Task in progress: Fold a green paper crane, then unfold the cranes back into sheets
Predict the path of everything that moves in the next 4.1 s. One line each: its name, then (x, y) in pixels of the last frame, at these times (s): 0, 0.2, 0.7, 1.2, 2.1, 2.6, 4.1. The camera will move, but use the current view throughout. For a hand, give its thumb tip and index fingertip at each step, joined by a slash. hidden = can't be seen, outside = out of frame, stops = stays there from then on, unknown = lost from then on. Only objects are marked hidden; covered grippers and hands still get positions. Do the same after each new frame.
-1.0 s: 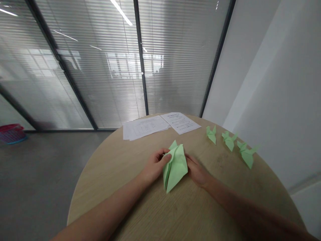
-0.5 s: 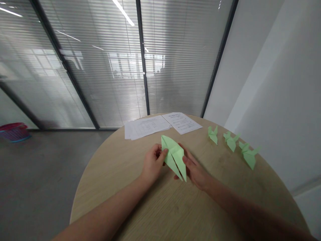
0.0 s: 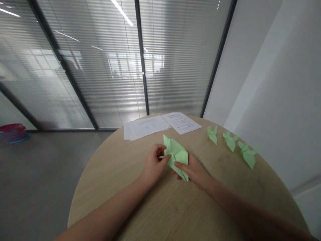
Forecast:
partly folded green paper crane: (175, 157) (174, 158) (172, 162) (172, 164) (172, 165) (170, 177) (172, 171)
left hand: (171, 156)/(166, 150) (168, 152)/(158, 138) (165, 151)/(170, 147) (158, 145)/(168, 151) (163, 146)/(167, 151) (166, 148)/(169, 156) (170, 152)/(167, 164)
right hand: (173, 163)/(174, 156) (173, 165)/(175, 154) (173, 169)/(172, 156) (173, 171)/(171, 155) (174, 170)/(173, 162) (170, 169)/(170, 175) (172, 163)/(175, 173)

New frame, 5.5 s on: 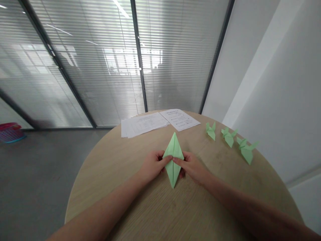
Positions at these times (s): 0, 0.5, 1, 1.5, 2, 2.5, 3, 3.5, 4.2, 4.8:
partly folded green paper crane: (174, 159) (171, 160) (167, 157) (171, 161) (171, 161) (176, 157) (176, 157) (175, 159) (176, 157) (174, 159)
left hand: (173, 157)/(169, 164) (171, 157)/(171, 160) (169, 153)/(169, 155) (173, 157)/(173, 157) (173, 157)/(171, 156) (168, 152)/(168, 154) (172, 155)/(166, 155) (172, 156)/(165, 157) (170, 152)/(169, 156) (175, 157)/(169, 162)
right hand: (172, 158)/(172, 161) (170, 161)/(170, 160) (176, 157)/(175, 156) (173, 159)/(176, 151) (172, 159)/(170, 160) (176, 153)/(175, 155) (176, 154)/(175, 154) (174, 158)/(173, 156) (174, 155)/(175, 154) (172, 158)/(172, 156)

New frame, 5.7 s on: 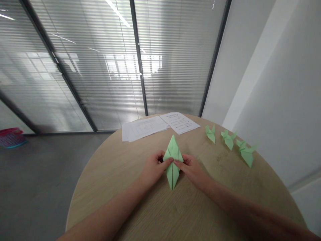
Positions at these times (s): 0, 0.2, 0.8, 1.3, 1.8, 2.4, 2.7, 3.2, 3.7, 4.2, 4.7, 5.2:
partly folded green paper crane: (173, 161) (173, 160) (177, 153) (170, 156) (169, 159) (172, 163) (172, 164) (174, 159) (174, 161) (176, 162) (174, 165) (174, 166)
left hand: (173, 159)/(168, 162) (170, 158)/(163, 157) (176, 161)/(176, 150) (173, 155)/(174, 157) (171, 156)/(171, 156) (173, 162)/(174, 154) (173, 160)/(173, 152) (168, 153)/(170, 158) (172, 160)/(170, 160) (174, 157)/(171, 161) (174, 158)/(168, 165) (176, 160)/(169, 165)
right hand: (173, 161)/(171, 163) (173, 162)/(171, 161) (176, 159)/(175, 155) (177, 162)/(170, 156) (179, 157)/(176, 154) (174, 162)/(177, 156) (173, 161)/(173, 162) (176, 158)/(176, 157) (174, 160)/(175, 157) (175, 159)/(177, 157) (173, 161)/(173, 161) (172, 163)/(174, 164)

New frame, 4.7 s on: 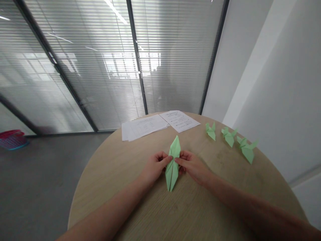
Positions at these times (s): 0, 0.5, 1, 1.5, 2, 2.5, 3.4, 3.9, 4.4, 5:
left hand: (174, 156)/(168, 163) (176, 158)/(169, 163) (175, 157)/(167, 163) (173, 154)/(166, 160) (176, 159)/(173, 160) (175, 159)/(174, 163) (171, 154)/(166, 144) (172, 155)/(170, 150) stops
right hand: (173, 159)/(173, 159) (172, 161)/(174, 162) (172, 160)/(173, 153) (172, 158)/(171, 161) (172, 160)/(174, 167) (171, 162)/(173, 169) (172, 157)/(171, 167) (172, 158)/(169, 160) (174, 158)/(172, 148) (174, 159)/(172, 149)

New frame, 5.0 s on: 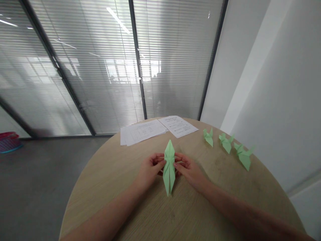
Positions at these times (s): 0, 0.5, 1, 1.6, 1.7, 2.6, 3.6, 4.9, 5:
partly folded green paper crane: (170, 166) (170, 167) (172, 167) (171, 167) (171, 167) (169, 166) (169, 163) (171, 157) (171, 157)
left hand: (170, 161)/(168, 158) (170, 161)/(167, 159) (170, 162)/(169, 160) (171, 161)/(168, 157) (171, 162)/(167, 156) (169, 159)/(164, 163) (172, 161)/(165, 164) unknown
right hand: (173, 165)/(171, 155) (172, 166)/(170, 158) (174, 163)/(171, 159) (174, 163)/(174, 157) (174, 164)/(175, 158) (172, 165)/(176, 165) (171, 164)/(174, 164) (172, 159)/(171, 160) (172, 159)/(171, 160)

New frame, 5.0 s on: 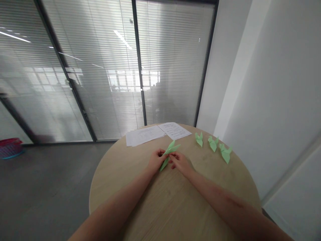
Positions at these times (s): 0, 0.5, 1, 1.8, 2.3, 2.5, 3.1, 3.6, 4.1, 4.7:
partly folded green paper crane: (168, 154) (174, 152) (176, 152) (174, 155) (176, 154) (176, 154) (176, 154) (175, 154) (175, 155) (172, 153)
right hand: (169, 155)/(168, 156) (172, 155)/(172, 155) (173, 157)/(173, 156) (175, 157)/(173, 156) (174, 158)/(173, 156) (173, 157)/(173, 157) (173, 157)/(173, 158) (172, 158)/(172, 157) (172, 158)/(175, 156) (171, 159)/(172, 160)

